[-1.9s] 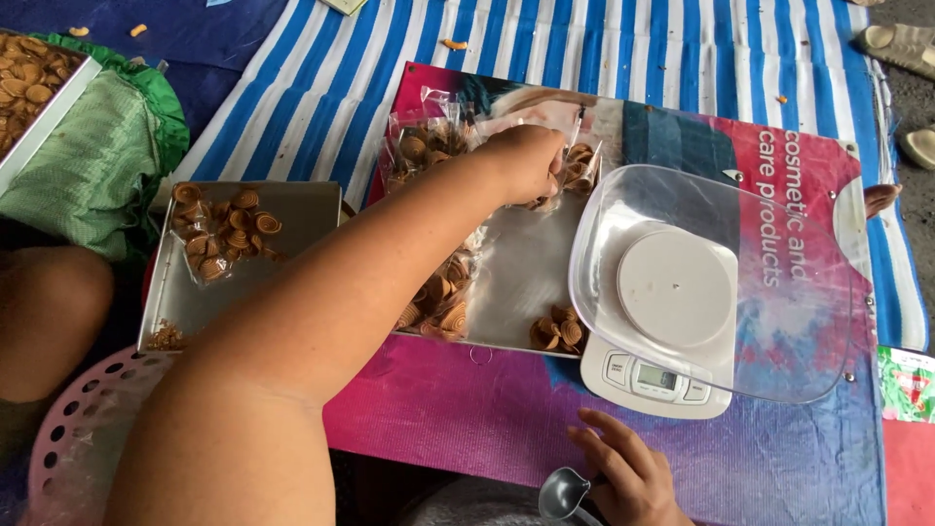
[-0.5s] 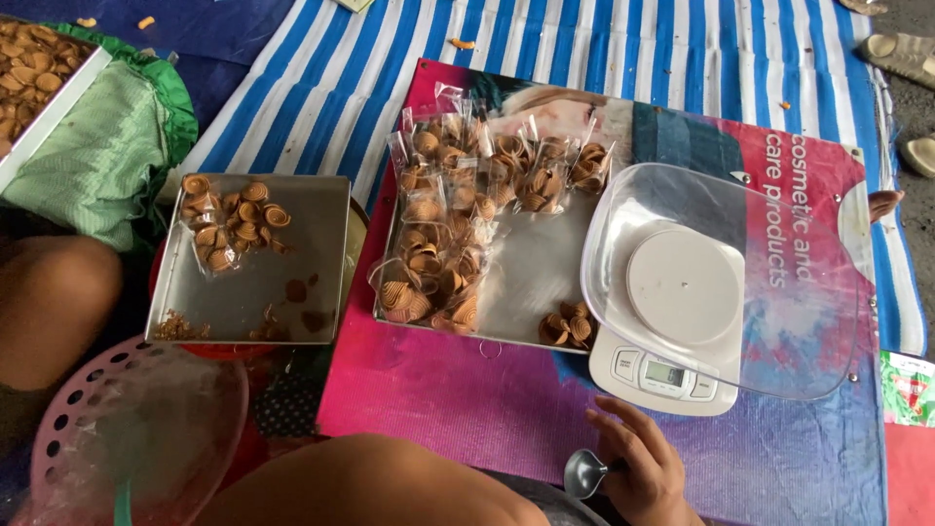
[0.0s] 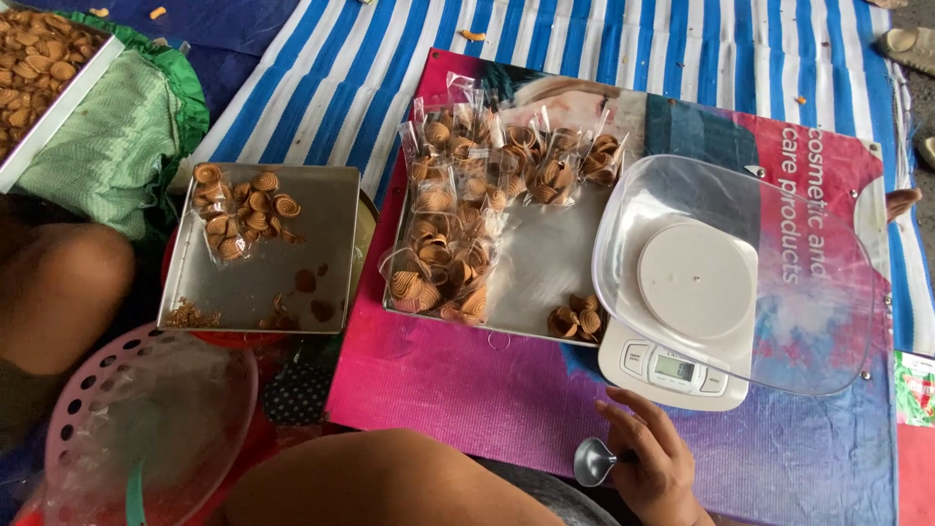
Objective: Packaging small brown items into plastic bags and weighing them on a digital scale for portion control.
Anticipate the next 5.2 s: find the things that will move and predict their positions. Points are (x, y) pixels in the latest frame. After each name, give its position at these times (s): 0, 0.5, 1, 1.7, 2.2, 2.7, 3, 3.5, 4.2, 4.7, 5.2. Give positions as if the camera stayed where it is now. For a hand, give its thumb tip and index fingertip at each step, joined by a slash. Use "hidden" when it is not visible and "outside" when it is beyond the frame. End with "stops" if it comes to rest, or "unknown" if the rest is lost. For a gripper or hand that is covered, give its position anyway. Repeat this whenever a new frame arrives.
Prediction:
metal spoon: (606, 460) (615, 457) (620, 458) (620, 457) (618, 459) (785, 416) (809, 322) (896, 327) (793, 320) (901, 298) (521, 365)
clear bag of brown cones: (226, 238) (220, 225) (215, 215) (244, 239) (239, 237) (569, 316) (662, 334) (683, 357) (682, 355) (669, 343) (431, 203)
small brown wafer cone: hidden hidden hidden hidden hidden hidden hidden (704, 342) (713, 343) (776, 329) (562, 322)
right hand: (641, 446)/(603, 408) (643, 445)/(602, 406) (636, 432)/(607, 406) (639, 427)/(606, 404) (641, 435)/(608, 405) (697, 383)/(676, 309) (686, 330)/(676, 322) (751, 318)/(762, 321) (761, 329)/(726, 321) (820, 323)/(787, 339) (552, 366)/(541, 335)

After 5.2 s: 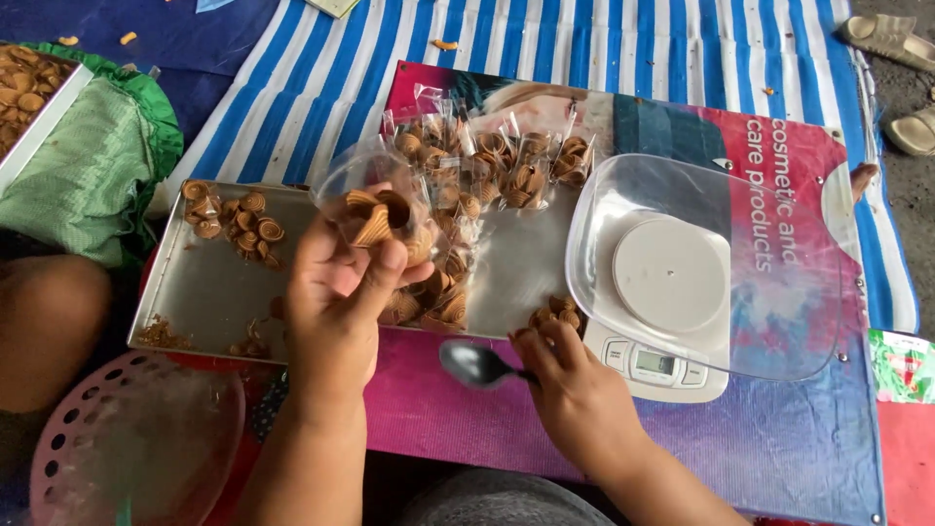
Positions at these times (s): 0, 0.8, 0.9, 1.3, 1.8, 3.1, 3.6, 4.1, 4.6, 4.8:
metal spoon: (500, 370) (682, 407) (673, 408) (675, 392) (691, 374) (720, 368) (719, 270) (739, 268) (796, 257) (773, 257)
clear bag of brown cones: (380, 219) (622, 339) (624, 344) (649, 326) (639, 323) (651, 316) (681, 285) (668, 287) stops
small brown wafer cone: (538, 324) (517, 325) stops
left hand: (399, 258)/(384, 203) (613, 374)/(614, 317) (632, 382)/(632, 320) (648, 374)/(654, 323) (652, 381)/(648, 312) (652, 355)/(657, 323) (584, 308)/(571, 252) (588, 314)/(579, 262) stops
right hand: (530, 368)/(517, 339) (662, 381)/(641, 321) (681, 390)/(633, 342) (700, 387)/(647, 352) (685, 367)/(663, 352) (734, 352)/(698, 346) (713, 302)/(718, 295) (740, 289)/(743, 276) (787, 269)/(777, 267) (769, 274)/(762, 264)

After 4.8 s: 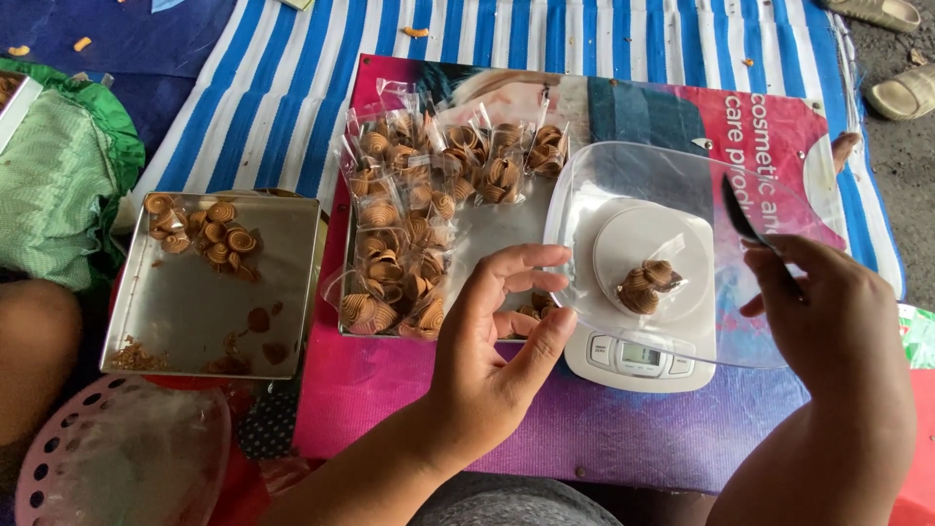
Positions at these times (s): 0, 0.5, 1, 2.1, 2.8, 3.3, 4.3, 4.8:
metal spoon: (758, 238) (687, 262) (710, 259) hidden (570, 494) stops
clear bag of brown cones: (649, 283) (646, 284) (659, 257) (443, 259) (549, 173) (557, 179) (547, 196) (547, 196)
left hand: (567, 317)/(558, 262) (556, 321)/(556, 273) (552, 377)/(566, 368) (499, 279)/(493, 253) (546, 198)/(553, 167) (551, 186)/(557, 171) (513, 174)/(502, 155) (483, 173)/(489, 182)
right hand: (754, 256)/(747, 246) (682, 289)/(690, 269) (715, 280)/(712, 280) (575, 457)/(560, 426) (589, 447)/(565, 430) (604, 444)/(566, 430) (594, 440)/(566, 427) (607, 450)/(565, 427)

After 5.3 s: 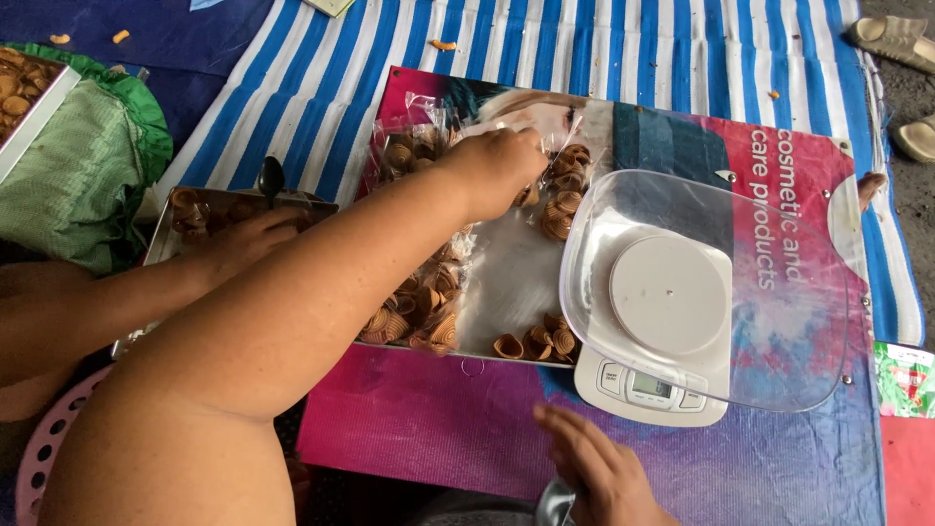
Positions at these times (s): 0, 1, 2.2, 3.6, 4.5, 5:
metal spoon: (557, 506) (545, 230) (544, 226) (542, 303) (550, 285) (550, 260)
clear bag of brown cones: (526, 194) (499, 183) stops
left hand: (491, 180)/(509, 182) (478, 130)/(514, 124) (486, 133)/(491, 122) (565, 171)/(595, 185) (561, 209)/(568, 209) (566, 191)/(561, 184)
right hand: (556, 451)/(538, 413) (516, 225)/(547, 197) (511, 229)/(536, 197) (514, 309)/(541, 260) (522, 288)/(549, 245) (510, 266)/(547, 232)

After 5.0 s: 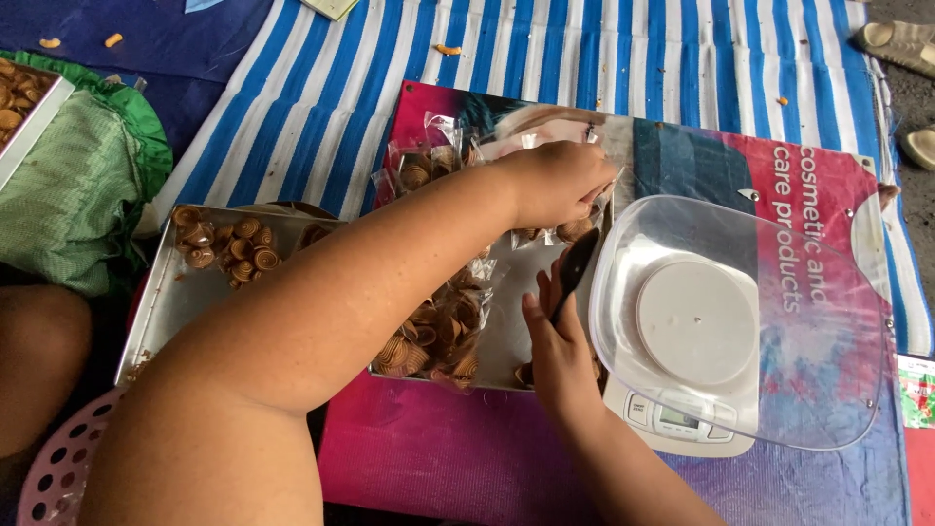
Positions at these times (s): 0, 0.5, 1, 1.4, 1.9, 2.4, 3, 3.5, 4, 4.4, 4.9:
metal spoon: (568, 285) (570, 252) (575, 247) (571, 246) (573, 250) (567, 249) hidden hidden hidden hidden outside
clear bag of brown cones: (579, 226) (576, 214) (569, 204) (568, 202) (567, 209) stops
clear bag of brown cones: (314, 235) (314, 235) (314, 235) (314, 235) (314, 235) (314, 235) (314, 235) (314, 235) (320, 245) (251, 240) (561, 490)
left hand: (583, 211)/(578, 204) (576, 212)/(572, 204) (538, 220)/(541, 173) (549, 196)/(536, 199) (533, 205)/(533, 189) (430, 194)/(431, 191) (178, 358)/(193, 338) (321, 264)/(314, 223) (318, 249)/(321, 233) (253, 247)/(237, 233) (533, 491)/(553, 462)
right hand: (528, 293)/(564, 254) (529, 245)/(576, 208) (533, 249)/(577, 211) (529, 246)/(577, 209) (533, 253)/(591, 216) (534, 264)/(582, 229) (538, 462)/(534, 387) (624, 481)/(579, 451) (623, 475)/(586, 441) (615, 483)/(582, 454) outside/(610, 406)

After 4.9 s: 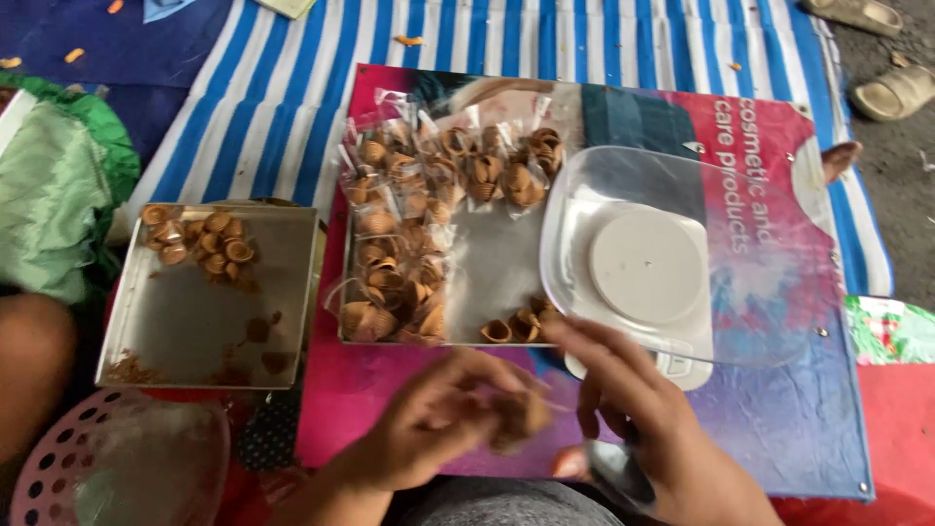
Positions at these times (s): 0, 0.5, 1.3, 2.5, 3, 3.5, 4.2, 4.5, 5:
metal spoon: (625, 478) (772, 499) (764, 268) (874, 318) (771, 314) (647, 310) (735, 265) (669, 367) (630, 380)
clear bag of brown cones: (514, 413) (618, 407) (671, 263) (673, 302) (673, 302) (670, 295) (682, 271) (612, 379) (495, 357)
left hand: (489, 418)/(507, 390) (634, 441)/(627, 408) (524, 337)/(530, 313) (526, 349)/(536, 338) (520, 352)/(530, 340) (512, 357)/(522, 346) (564, 376)/(560, 332) (636, 430)/(602, 316) (529, 372)/(512, 318)
right hand: (559, 462)/(557, 338) (629, 437)/(630, 430) (692, 288)/(710, 271) (793, 310)/(799, 312) (736, 313)/(730, 290) (664, 334)/(645, 309) (723, 279)/(740, 281) (656, 367)/(661, 362) (595, 363)/(584, 341)

